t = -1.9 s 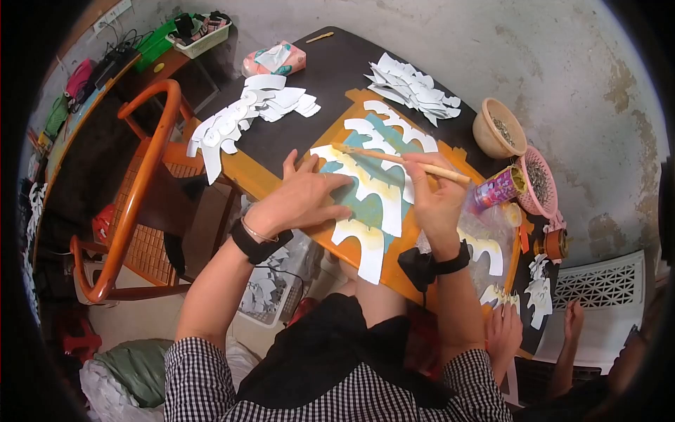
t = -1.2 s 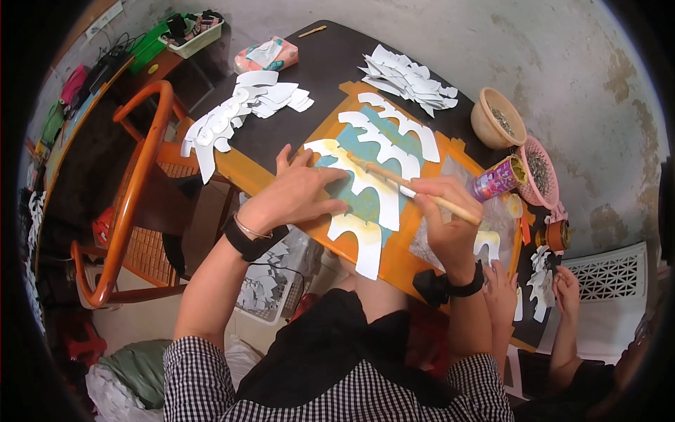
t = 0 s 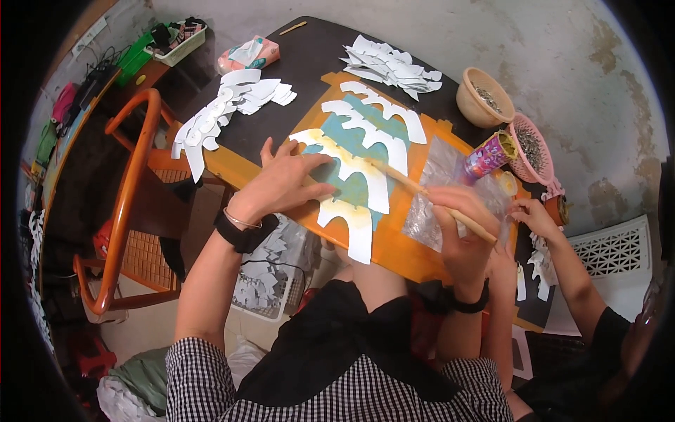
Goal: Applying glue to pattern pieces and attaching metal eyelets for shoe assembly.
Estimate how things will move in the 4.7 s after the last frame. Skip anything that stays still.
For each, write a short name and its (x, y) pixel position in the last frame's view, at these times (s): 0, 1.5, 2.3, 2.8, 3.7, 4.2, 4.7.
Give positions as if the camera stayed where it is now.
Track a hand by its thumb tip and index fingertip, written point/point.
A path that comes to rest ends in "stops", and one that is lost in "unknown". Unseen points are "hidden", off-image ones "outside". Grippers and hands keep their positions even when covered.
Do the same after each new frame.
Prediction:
long wooden glue brush: (428, 195) (415, 240) (565, 151) (557, 136) (460, 162) (448, 163) (439, 162)
left hand: (330, 193)/(328, 165) (329, 187)/(325, 163) (318, 183)/(324, 163) (317, 186)/(319, 164) (322, 183)/(325, 161) (320, 185)/(324, 162) (316, 185)/(324, 162)
right hand: (435, 206)/(433, 200) (422, 284)/(421, 278) (582, 142)/(582, 145) (566, 121)/(564, 126) (465, 152)/(466, 154) (450, 155)/(452, 155) (439, 152)/(442, 153)

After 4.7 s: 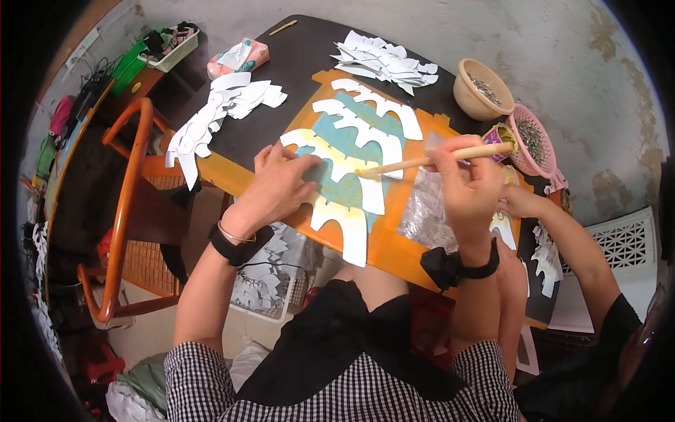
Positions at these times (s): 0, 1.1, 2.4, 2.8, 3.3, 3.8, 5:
long wooden glue brush: (432, 160) (415, 94) (381, 103) (379, 104) (402, 119) (553, 112) (509, 98)
left hand: (310, 187)/(317, 163) (318, 149)/(327, 130) (302, 136)/(311, 127) (303, 136)/(316, 123) (304, 137)/(314, 125) (306, 126)/(313, 117) (326, 128)/(339, 121)
right hand: (431, 150)/(435, 151) (422, 88)/(421, 91) (382, 104)/(384, 105) (376, 108)/(380, 107) (402, 121)/(406, 120) (558, 92)/(561, 103) (529, 85)/(525, 89)

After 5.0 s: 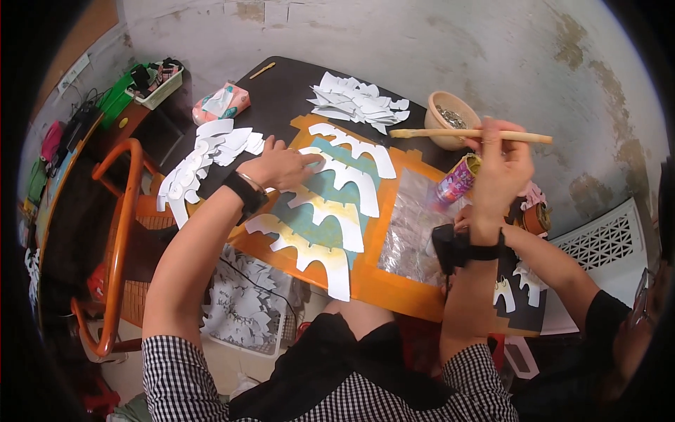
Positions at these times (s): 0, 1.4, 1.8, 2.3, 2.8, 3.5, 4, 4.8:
long wooden glue brush: (470, 133) (364, 148) (379, 164) (370, 193) (430, 150) (493, 148) (516, 147) (534, 156)
left hand: (305, 172)/(317, 164) (314, 185)/(320, 171) (314, 185)/(320, 171) (315, 184)/(318, 171) (314, 185)/(318, 171) (315, 187)/(317, 170) (315, 187)/(317, 171) (305, 187)/(309, 170)
right hand: (488, 118)/(486, 122) (362, 144)/(366, 145) (378, 163)/(380, 164) (382, 208)/(368, 199) (433, 160)/(429, 153) (493, 135)/(495, 139) (525, 129)/(524, 135) (552, 144)/(550, 146)

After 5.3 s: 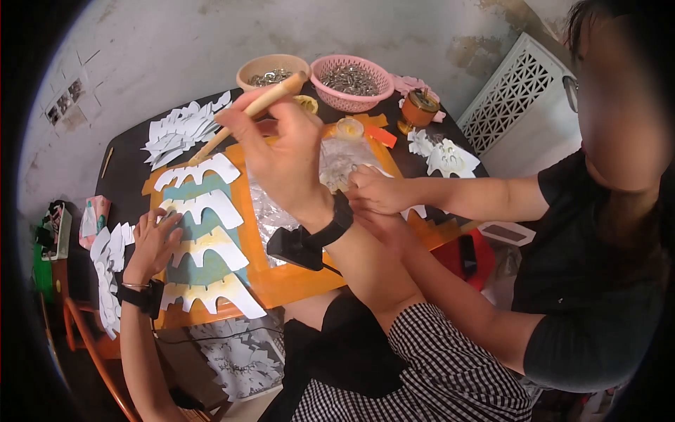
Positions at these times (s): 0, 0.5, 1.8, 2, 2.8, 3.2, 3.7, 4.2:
long wooden glue brush: (241, 119) (215, 149) (194, 172) (203, 171) (208, 183) (217, 190) (240, 197) (238, 204)
left hand: (177, 236)/(176, 220) (193, 234)/(193, 216) (214, 232)/(205, 211) stops
right hand: (225, 113)/(232, 109) (212, 137)/(216, 133) (192, 165)/(195, 163) (198, 167)/(201, 164) (205, 177)/(209, 176) (222, 187)/(220, 186) (251, 206)/(240, 208) (253, 210)/(244, 213)

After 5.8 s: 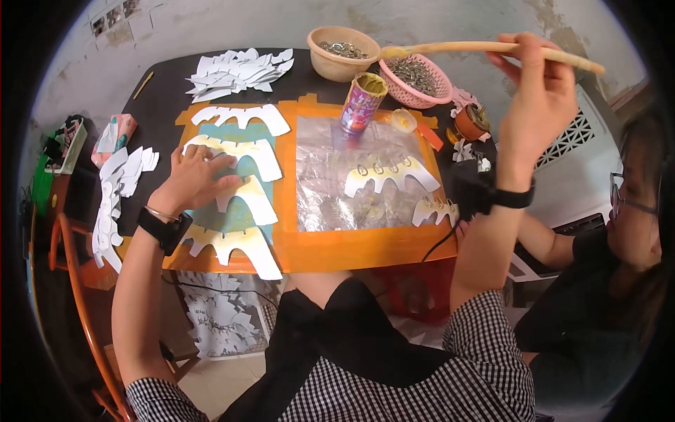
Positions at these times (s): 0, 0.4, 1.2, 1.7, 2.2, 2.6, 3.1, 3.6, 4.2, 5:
long wooden glue brush: (494, 46) (484, 40) (382, 55) (414, 48) (442, 46) (459, 83) (452, 94) (447, 142) (449, 170) (455, 179)
left hand: (234, 182)/(228, 164) (235, 180)/(228, 162) (229, 181)/(225, 162) (225, 181)/(221, 160) (222, 179)/(219, 156) (230, 181)/(221, 162) (226, 178)/(219, 158) stops
right hand: (530, 36)/(519, 34) (505, 22)/(501, 22) (373, 41)/(384, 50) (398, 33)/(412, 50) (430, 38)/(439, 53) (461, 73)/(462, 74) (445, 81)/(450, 87) (425, 135)/(446, 131) (428, 167)/(449, 154) (434, 174)/(457, 158)

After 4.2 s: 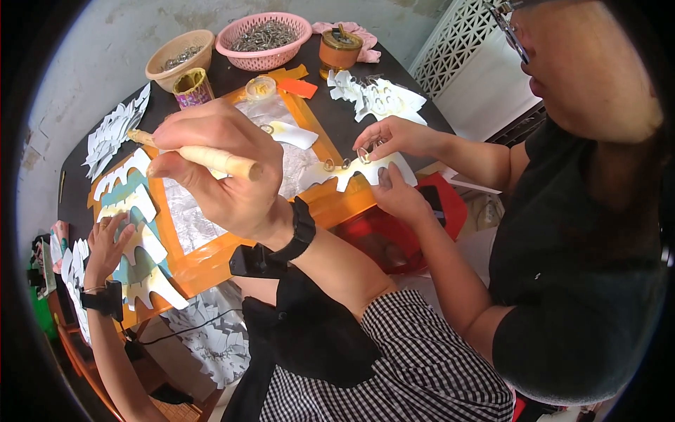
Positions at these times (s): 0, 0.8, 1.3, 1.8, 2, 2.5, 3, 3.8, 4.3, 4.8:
long wooden glue brush: (186, 151) (194, 157) (197, 213) (196, 301) (186, 312) (158, 288) (137, 209) (181, 356) (199, 312) (156, 214)
left hand: (130, 229)/(124, 219) (130, 231)/(122, 220) (92, 244)/(91, 227) unknown
right hand: (149, 173)/(165, 139) (151, 178)/(167, 139) (160, 233)/(169, 200) (179, 314)/(181, 309) (173, 325)/(170, 318) (161, 310)/(149, 298) (143, 247)/(132, 212) (177, 369)/(170, 366) (200, 324)/(195, 313) (168, 216)/(161, 204)

